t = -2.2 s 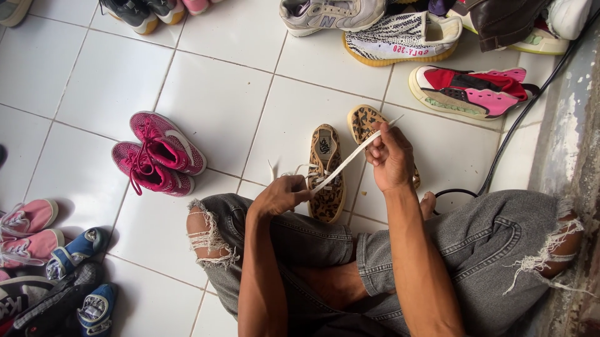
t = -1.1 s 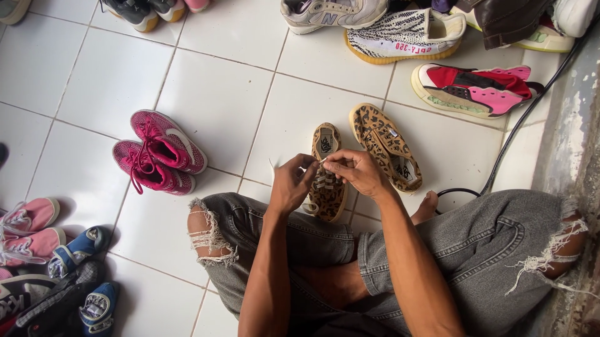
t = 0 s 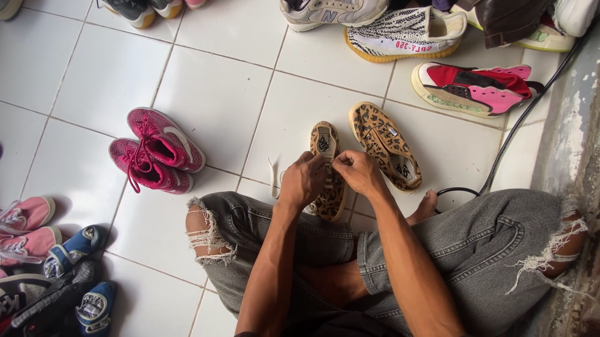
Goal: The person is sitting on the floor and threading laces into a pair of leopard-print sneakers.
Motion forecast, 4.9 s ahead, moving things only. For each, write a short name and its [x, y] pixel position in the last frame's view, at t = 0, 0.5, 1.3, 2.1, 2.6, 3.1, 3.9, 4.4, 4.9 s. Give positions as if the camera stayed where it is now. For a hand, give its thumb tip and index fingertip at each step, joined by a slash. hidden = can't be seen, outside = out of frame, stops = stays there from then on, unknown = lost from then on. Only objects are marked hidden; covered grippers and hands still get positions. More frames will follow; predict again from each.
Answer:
left hand: [324, 169]/[325, 169] [325, 166]/[332, 166] [321, 161]/[321, 154] [306, 147]/[312, 143] [303, 146]/[308, 141] [314, 149]/[315, 142] [327, 159]/[327, 152] [314, 162]/[314, 151] [317, 156]/[314, 157]
right hand: [333, 164]/[335, 168] [339, 163]/[336, 165] [346, 164]/[346, 164] [350, 144]/[357, 146] [348, 154]/[349, 164] [347, 148]/[357, 154] [361, 144]/[366, 153] [342, 165]/[344, 162] [343, 164]/[348, 167]

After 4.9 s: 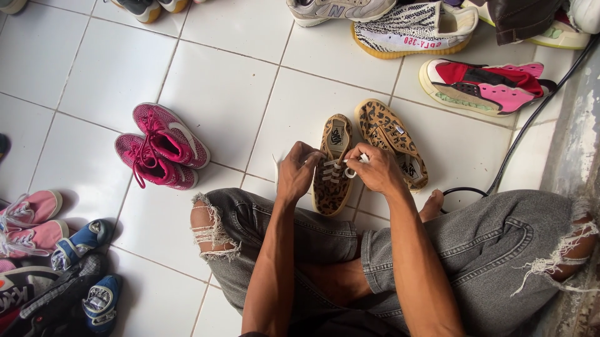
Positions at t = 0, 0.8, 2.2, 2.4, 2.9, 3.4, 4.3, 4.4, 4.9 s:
leopard-print sneaker: [334, 165] [325, 167] [319, 171] stops
white shoelace: [332, 168] [334, 186] [319, 158] stops
left hand: [321, 154]/[318, 155] [323, 151]/[321, 151] [315, 168]/[315, 168] [315, 168]/[314, 166] [312, 169]/[313, 167] [311, 169]/[311, 169] [320, 171]/[317, 171] stops
right hand: [348, 163]/[353, 166] [327, 189]/[331, 194] [325, 169]/[323, 165] [323, 165]/[326, 162] [324, 165]/[321, 162] [322, 172]/[318, 168] [323, 174]/[322, 169] [324, 172]/[323, 168] [322, 177]/[325, 172]

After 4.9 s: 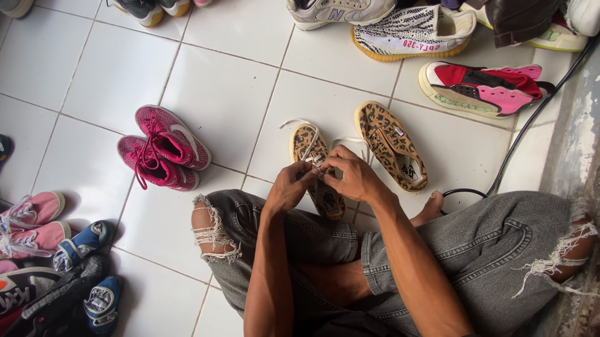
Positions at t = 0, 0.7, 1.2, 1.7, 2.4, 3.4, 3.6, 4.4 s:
white shoelace: [317, 160] [332, 165] [336, 167] [345, 167] [325, 170] [319, 163] stops
left hand: [319, 170]/[319, 175] [317, 169]/[318, 171] [303, 178]/[299, 184] [308, 169]/[298, 179] [313, 158]/[309, 172] [326, 168]/[323, 166] [319, 159]/[317, 159] [327, 174]/[324, 173]
right hand: [323, 179]/[325, 174] [356, 141]/[359, 129] [387, 130]/[391, 121] [422, 114]/[426, 113] [347, 172]/[353, 172] [325, 178]/[321, 158] [323, 179]/[331, 160] [330, 176]/[327, 171]

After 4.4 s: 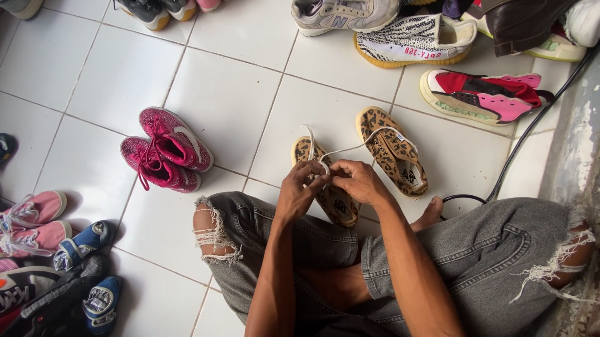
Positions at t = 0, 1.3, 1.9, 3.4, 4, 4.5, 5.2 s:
left hand: [329, 177]/[326, 177] [325, 180]/[328, 183] [308, 162]/[300, 149] [285, 158]/[281, 151] [285, 159]/[280, 152] [282, 160]/[277, 152] [317, 165]/[320, 188]
right hand: [332, 180]/[328, 175] [332, 184]/[333, 178] [337, 177]/[337, 165] [352, 160]/[353, 167] [358, 174]/[366, 183] [347, 150]/[345, 161] [334, 160]/[339, 150]

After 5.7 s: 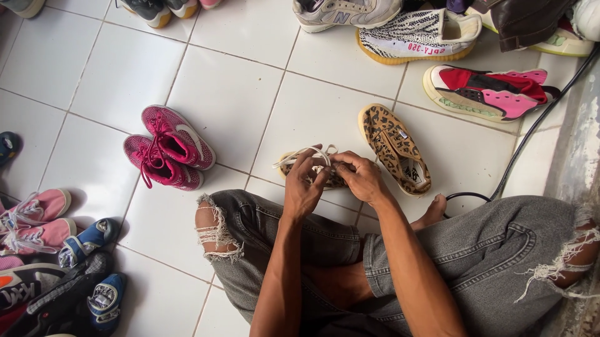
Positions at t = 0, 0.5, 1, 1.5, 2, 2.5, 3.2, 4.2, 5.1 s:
white shoelace: [317, 157] [314, 160] [320, 163] [322, 163] [329, 165] [329, 169] [327, 169] stops
left hand: [328, 169]/[328, 167] [330, 166]/[327, 162] [337, 171]/[335, 166] [326, 167]/[330, 169] [308, 162]/[308, 156] [305, 160]/[302, 153] [303, 161]/[302, 155] [307, 156]/[307, 145] [315, 163]/[317, 163]
right hand: [336, 162]/[329, 157] [337, 166]/[332, 151] [336, 163]/[336, 152] [332, 174]/[333, 167] [346, 164]/[348, 165] [347, 203]/[360, 209] [346, 193]/[355, 203] [338, 193]/[342, 205] [347, 179]/[348, 157]

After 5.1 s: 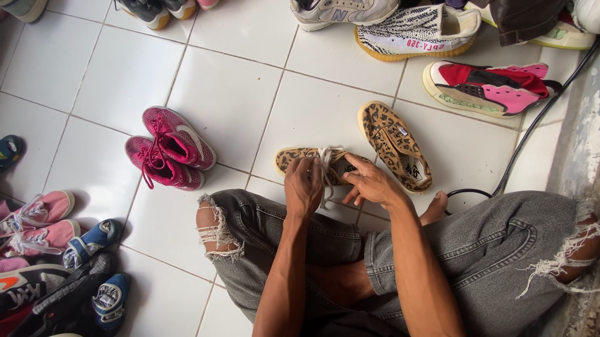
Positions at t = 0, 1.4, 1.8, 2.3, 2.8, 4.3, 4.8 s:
leopard-print sneaker: [322, 166] [284, 140] [284, 141] [286, 142] [290, 145] stops
white shoelace: [325, 166] [282, 138] stops
white shoelace: hidden hidden hidden hidden [373, 180] [346, 158] [352, 163]
left hand: [316, 160]/[318, 161] [311, 172]/[289, 149] [324, 165]/[319, 157] [328, 168]/[331, 163] [363, 181]/[366, 183] [366, 175]/[367, 155] [368, 195]/[370, 184]
right hand: [348, 176]/[349, 154] [394, 166]/[401, 152] [386, 166]/[398, 153] [390, 164]/[394, 168] [384, 165]/[384, 174] [389, 165]/[395, 161] [403, 155]/[407, 153]

